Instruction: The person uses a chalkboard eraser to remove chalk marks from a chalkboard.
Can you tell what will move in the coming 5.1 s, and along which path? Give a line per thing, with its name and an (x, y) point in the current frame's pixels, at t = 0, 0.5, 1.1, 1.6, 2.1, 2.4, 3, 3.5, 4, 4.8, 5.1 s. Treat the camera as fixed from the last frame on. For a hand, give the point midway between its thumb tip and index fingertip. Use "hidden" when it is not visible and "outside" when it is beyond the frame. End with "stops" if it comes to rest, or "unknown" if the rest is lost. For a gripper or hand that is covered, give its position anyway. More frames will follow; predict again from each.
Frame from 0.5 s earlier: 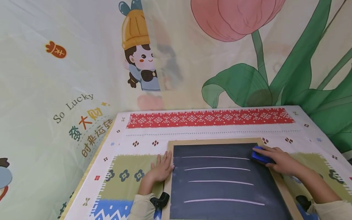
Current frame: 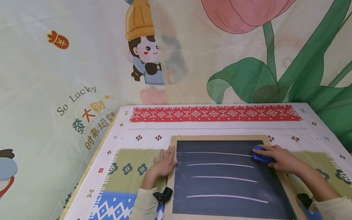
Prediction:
blue chalkboard eraser: (265, 156) (256, 154) (243, 153) (230, 152) (223, 152) (216, 153) (202, 154) (190, 155) (184, 156) (214, 154) (228, 153)
right hand: (259, 159) (251, 159) (237, 157) (226, 156) (219, 156) (212, 156) (198, 157) (185, 158) (180, 158) (210, 157) (223, 157)

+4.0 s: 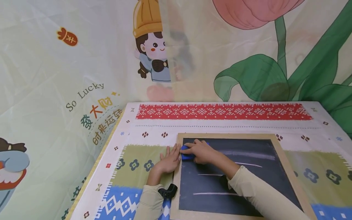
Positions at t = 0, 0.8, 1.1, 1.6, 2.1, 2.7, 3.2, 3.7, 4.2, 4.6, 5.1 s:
blue chalkboard eraser: (190, 153) (222, 152) (235, 152) (254, 153) (260, 152) (261, 156) (264, 163) (263, 162) (262, 163) (262, 162) (240, 162)
right hand: (186, 156) (216, 155) (230, 155) (248, 156) (254, 156) (255, 160) (257, 166) (256, 166) (255, 167) (254, 167) (233, 166)

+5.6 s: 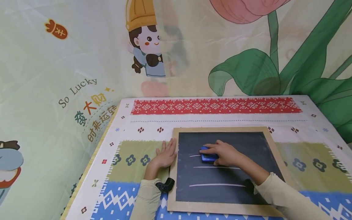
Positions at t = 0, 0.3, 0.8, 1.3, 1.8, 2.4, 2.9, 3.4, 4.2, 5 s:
blue chalkboard eraser: (211, 155) (200, 156) (187, 155) (187, 156) (196, 155) (237, 153) (256, 153) (256, 153) (260, 170) (227, 169)
right hand: (206, 158) (195, 159) (181, 159) (181, 158) (191, 158) (231, 156) (250, 156) (250, 157) (253, 173) (222, 174)

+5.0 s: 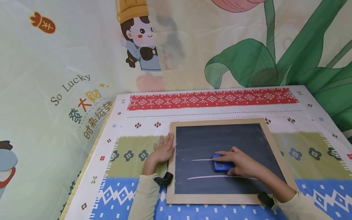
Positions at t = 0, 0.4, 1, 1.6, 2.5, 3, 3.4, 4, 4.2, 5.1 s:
blue chalkboard eraser: (225, 163) (207, 163) (186, 163) (198, 157) (256, 149) (257, 149) (260, 162) (262, 175) (262, 174) (212, 172)
right hand: (219, 168) (201, 168) (179, 168) (190, 161) (250, 150) (251, 151) (253, 165) (255, 179) (253, 177) (204, 176)

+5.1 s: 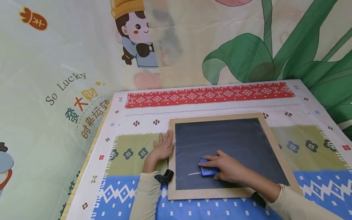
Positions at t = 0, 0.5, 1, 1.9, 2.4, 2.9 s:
blue chalkboard eraser: (212, 167) (188, 171) (189, 171) (256, 170) (284, 153) hidden
right hand: (204, 172) (180, 177) (179, 177) (249, 173) (276, 153) unknown

